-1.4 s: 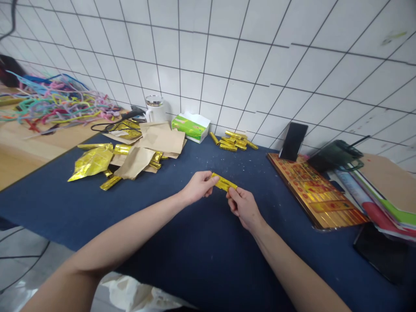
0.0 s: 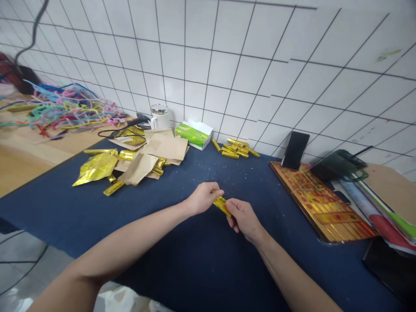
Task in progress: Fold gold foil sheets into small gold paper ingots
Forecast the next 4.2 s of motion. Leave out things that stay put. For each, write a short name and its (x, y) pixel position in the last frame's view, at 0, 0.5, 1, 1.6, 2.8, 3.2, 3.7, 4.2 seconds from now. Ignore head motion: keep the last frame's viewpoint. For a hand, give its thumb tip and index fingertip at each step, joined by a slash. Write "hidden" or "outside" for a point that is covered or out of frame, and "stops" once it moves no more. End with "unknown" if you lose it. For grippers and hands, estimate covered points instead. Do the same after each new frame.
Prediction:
folded gold foil strip: (222, 205) (222, 199) (226, 193) (224, 194) (221, 197) (222, 204) (222, 202) (221, 199)
left hand: (223, 191)/(218, 199) (221, 185)/(215, 194) (221, 185)/(213, 194) (218, 183)/(213, 194) (219, 183)/(212, 192) (224, 198)/(220, 202) (222, 192)/(216, 197) (221, 186)/(215, 194)
right hand: (225, 201)/(228, 215) (226, 200)/(226, 213) (232, 196)/(231, 208) (231, 197)/(231, 209) (230, 198)/(231, 212) (227, 202)/(230, 216) (228, 200)/(234, 215) (228, 199)/(233, 215)

